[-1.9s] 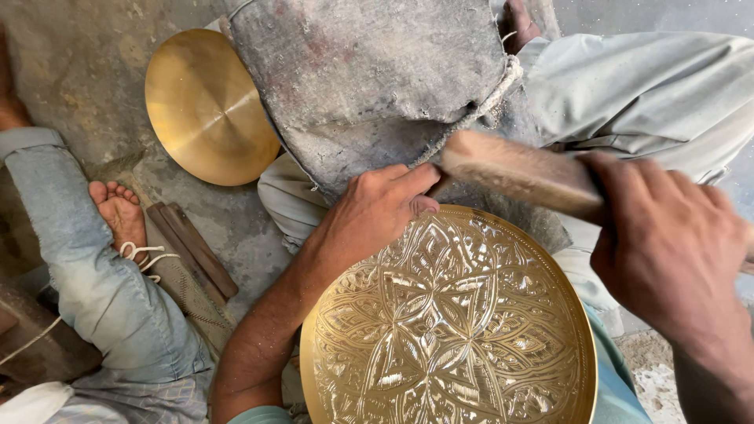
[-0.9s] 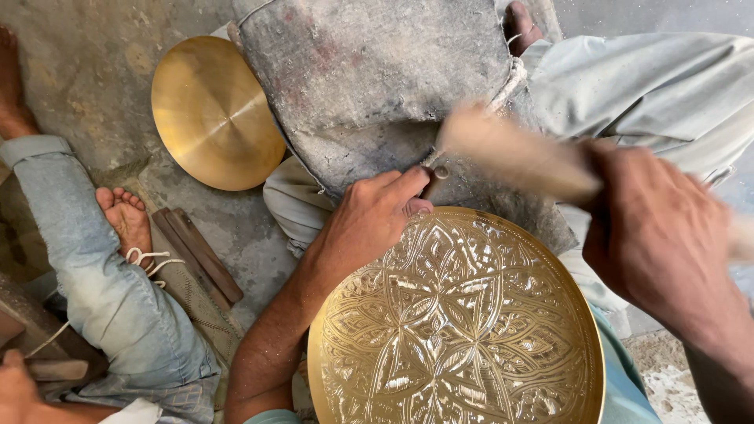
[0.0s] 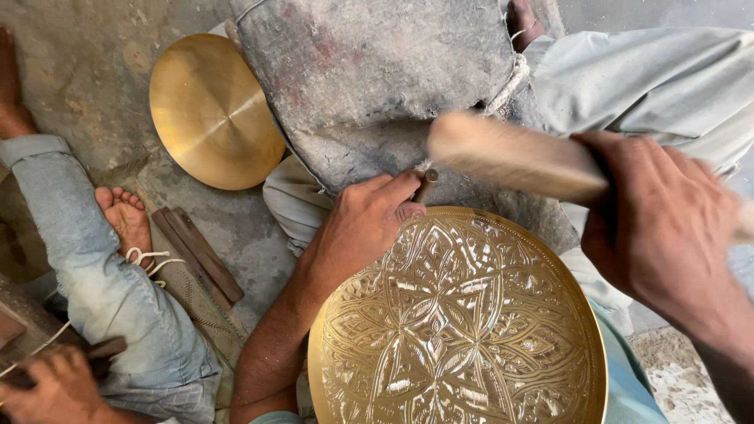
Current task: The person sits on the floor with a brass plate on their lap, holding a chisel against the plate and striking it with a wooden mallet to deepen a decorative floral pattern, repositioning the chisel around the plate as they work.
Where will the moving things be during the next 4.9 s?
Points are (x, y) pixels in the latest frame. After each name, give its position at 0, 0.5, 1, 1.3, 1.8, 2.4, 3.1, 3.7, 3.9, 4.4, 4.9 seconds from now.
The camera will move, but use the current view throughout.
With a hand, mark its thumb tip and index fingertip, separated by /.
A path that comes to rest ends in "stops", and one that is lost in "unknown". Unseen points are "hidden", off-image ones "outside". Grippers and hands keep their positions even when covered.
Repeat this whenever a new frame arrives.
engraved brass plate: (457, 338) (457, 338) (472, 358) (486, 360) stops
metal chisel: (423, 187) (422, 190) (435, 135) (491, 175) (522, 208) (535, 222) (536, 223) (519, 220) (521, 218) (509, 212) (503, 214)
wooden mallet: (560, 171) (566, 149) (630, 255) (663, 233) (733, 175) (752, 215) (727, 212) (670, 202) (663, 203) (684, 197) (696, 193)
left hand: (424, 207)/(418, 182) (423, 213)/(417, 185) (453, 154)/(443, 140) (491, 198)/(492, 178) (514, 224)/(537, 201) (498, 213)/(538, 209) (507, 234)/(525, 214) (491, 221)/(518, 213) (495, 227)/(515, 212) (495, 236)/(508, 207) (490, 235)/(499, 206)
right hand: (590, 190)/(589, 148) (588, 203)/(579, 157) (599, 317)/(588, 272) (623, 300)/(620, 260) (678, 228)/(706, 205) (684, 228)/(716, 185) (664, 234)/(690, 200) (671, 227)/(682, 186) (670, 233)/(682, 194) (659, 233)/(676, 188) (641, 232)/(663, 183)

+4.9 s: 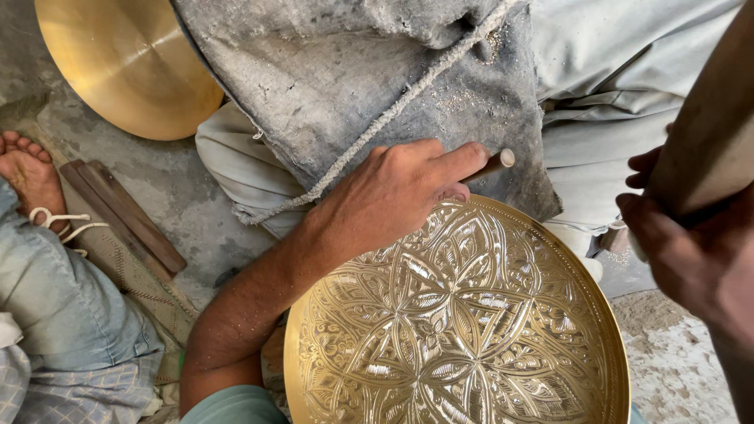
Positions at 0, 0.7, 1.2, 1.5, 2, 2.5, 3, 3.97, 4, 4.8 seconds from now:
engraved brass plate: (455, 334) (455, 334) (455, 334) (455, 334) (455, 334) (455, 334) (476, 318) stops
metal chisel: (485, 168) (468, 175) (463, 168) (460, 170) (447, 176) (443, 176) (434, 136) (529, 98) (531, 101) (528, 135)
wooden mallet: (709, 147) (598, 169) (626, 158) (691, 129) (583, 161) (574, 165) (674, 177) outside outside (696, 123)
left hand: (469, 195)/(482, 159) (450, 191)/(468, 164) (441, 188)/(460, 162) (432, 185)/(459, 160) (432, 185)/(449, 159) (432, 188)/(438, 163) (438, 173)/(432, 157) (529, 143)/(523, 97) (527, 146)/(526, 99) (522, 164)/(537, 122)
right hand: (639, 193)/(671, 136) (634, 203)/(651, 151) (642, 194)/(646, 143) (654, 198)/(644, 144) (635, 193)/(658, 134) (611, 195)/(606, 140) (625, 267)/(615, 200) (705, 191)/(751, 121) (710, 187)/outside (747, 149)/outside

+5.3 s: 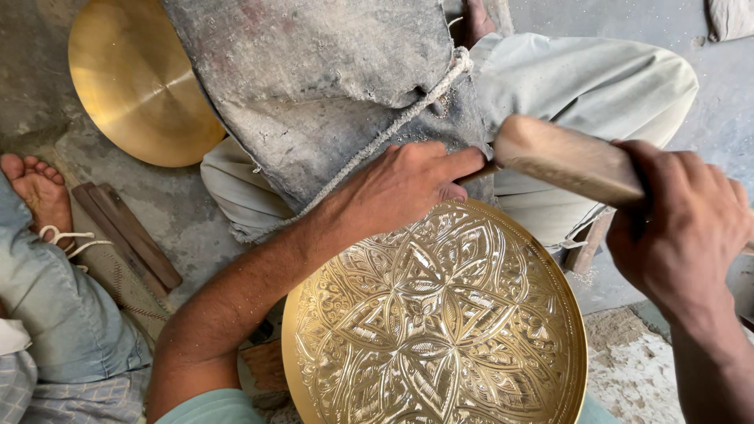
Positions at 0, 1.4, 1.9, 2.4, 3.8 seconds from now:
metal chisel: (476, 173) (458, 167) (453, 168) (449, 167) (432, 167)
wooden mallet: (595, 168) (603, 164) (628, 151) (601, 140) (599, 123)
left hand: (468, 195)/(479, 162) (455, 195)/(453, 160) (452, 190)/(453, 158) (449, 192)/(447, 159) (432, 191)/(428, 161)
right hand: (630, 200)/(634, 147) (621, 205)/(635, 147) (620, 201)/(635, 142) (614, 194)/(619, 144) (598, 177)/(615, 122)

